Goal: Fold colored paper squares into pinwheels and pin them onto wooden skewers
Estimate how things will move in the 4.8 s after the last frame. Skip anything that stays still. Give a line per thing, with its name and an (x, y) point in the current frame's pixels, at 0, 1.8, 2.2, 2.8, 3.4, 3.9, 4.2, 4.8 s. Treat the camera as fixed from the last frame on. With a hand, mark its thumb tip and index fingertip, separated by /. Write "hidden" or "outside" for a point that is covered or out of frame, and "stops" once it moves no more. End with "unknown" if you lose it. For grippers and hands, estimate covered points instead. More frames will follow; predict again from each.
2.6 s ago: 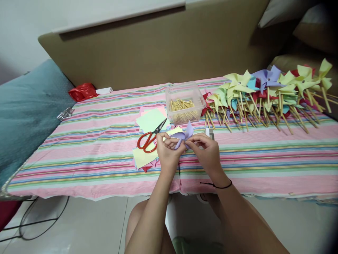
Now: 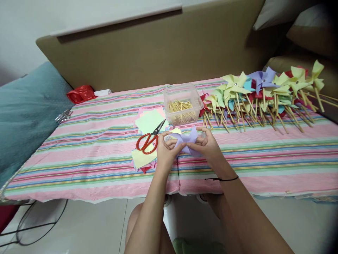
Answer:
purple paper pinwheel: (187, 141) (166, 143) (169, 142) (176, 175) hidden hidden hidden hidden
left hand: (187, 143)/(171, 135) (161, 139)/(154, 135) (164, 137)/(159, 133) (178, 171)/(171, 152) unknown
right hand: (188, 142)/(197, 130) (184, 102)/(183, 104) (175, 109)/(177, 106) (212, 127)/(211, 130) unknown

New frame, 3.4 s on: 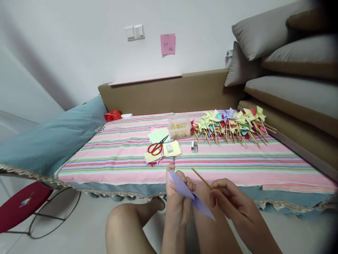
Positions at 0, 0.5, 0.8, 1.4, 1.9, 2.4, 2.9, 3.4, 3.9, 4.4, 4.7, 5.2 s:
purple paper pinwheel: (189, 194) (220, 211) (221, 212) (216, 204) (220, 198) (217, 199) (212, 202) (211, 211) (210, 214) (211, 214) (203, 217) (213, 203)
wooden skewer: (208, 185) (232, 209) (236, 213) (227, 202) (231, 197) (229, 197) (226, 199) (225, 208) (225, 212) (228, 214) (223, 216) (216, 211)
left hand: (186, 179)/(174, 168) (214, 195)/(192, 177) (215, 194)/(195, 179) (215, 191)/(191, 178) (219, 184)/(197, 175) (215, 183)/(193, 175) (206, 183)/(189, 179) (206, 199)/(186, 187) (206, 199)/(185, 189) (206, 201)/(186, 185) (194, 195)/(185, 179) (206, 196)/(184, 180)
right hand: (212, 189)/(208, 193) (242, 217)/(238, 224) (247, 222)/(243, 228) (238, 209)/(231, 207) (243, 204)/(237, 201) (237, 201)/(233, 200) (234, 206)/(232, 203) (233, 214)/(229, 211) (234, 218)/(229, 216) (237, 220)/(230, 220) (240, 226)/(236, 226) (231, 217)/(225, 213)

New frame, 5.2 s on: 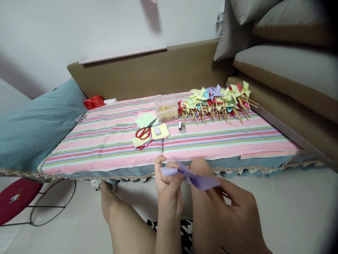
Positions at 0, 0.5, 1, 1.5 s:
purple paper pinwheel: (190, 176) (179, 156) (182, 154) (186, 149)
wooden skewer: (194, 182) (193, 180) (194, 180) (193, 174)
left hand: (182, 171)/(164, 159) (165, 160)/(163, 161) (182, 163)/(178, 159) (194, 164)/(197, 167)
right hand: (205, 186)/(200, 183) (198, 194)/(201, 205) (197, 193)/(198, 203) (195, 188)/(193, 194)

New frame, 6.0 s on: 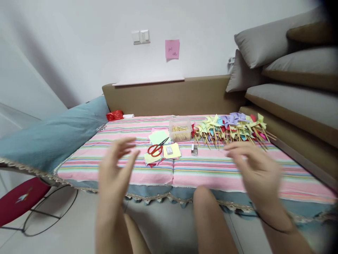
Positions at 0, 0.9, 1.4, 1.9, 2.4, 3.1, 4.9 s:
yellow paper square: (173, 150) (173, 150) (172, 151) (173, 147) (184, 146) (208, 195) (203, 203)
small white pin box: (169, 150) (169, 149) (160, 148) hidden hidden (174, 151) (174, 151)
left hand: (143, 153)/(142, 147) (171, 152)/(170, 146) (160, 145)/(156, 145) unknown
right hand: (217, 154)/(212, 155) (175, 157)/(173, 156) (176, 154)/(175, 155) (179, 147)/(180, 150) (189, 147)/(190, 149) (226, 192)/(219, 197) (213, 201)/(214, 204)

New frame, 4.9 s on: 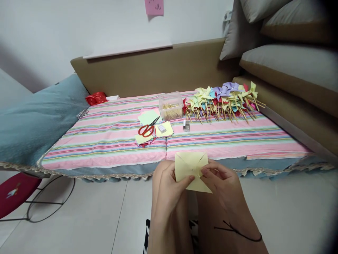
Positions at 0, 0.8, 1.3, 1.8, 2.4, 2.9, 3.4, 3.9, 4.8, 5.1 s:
yellow paper square: (192, 171) (192, 174) (188, 166) (190, 179) (194, 186) (197, 189) (196, 188) (195, 174) stops
left hand: (194, 175)/(189, 165) (193, 170)/(190, 163) (188, 163)/(178, 158) (179, 165)/(174, 159) (188, 178)/(192, 176) (198, 183)/(196, 174) (197, 181)/(191, 174) unknown
right hand: (203, 169)/(203, 171) (196, 173)/(199, 175) (195, 168)/(205, 152) (195, 175)/(202, 155) (197, 180)/(200, 158) (199, 182)/(201, 157) (197, 182)/(200, 157) (203, 169)/(210, 155) (199, 171)/(207, 154) (199, 171)/(206, 154)

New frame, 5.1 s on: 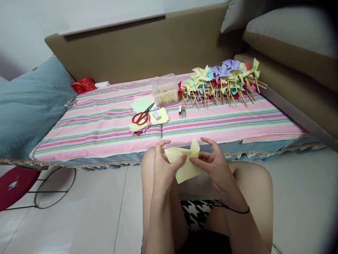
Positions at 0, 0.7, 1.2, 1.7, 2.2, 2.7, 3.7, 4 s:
yellow paper square: (186, 161) (187, 161) (192, 155) (193, 154) (191, 156) stops
left hand: (187, 155)/(171, 143) (189, 157)/(173, 143) (180, 151)/(171, 144) (189, 155)/(181, 147) (188, 155)/(175, 148) (190, 152)/(181, 150) (191, 151)/(179, 152) (189, 151)/(175, 151)
right hand: (191, 157)/(200, 139) (192, 157)/(201, 141) (197, 152)/(208, 140) (195, 153)/(207, 140) (195, 153)/(205, 140) (194, 153)/(206, 140) (192, 152)/(204, 141) (192, 154)/(201, 139)

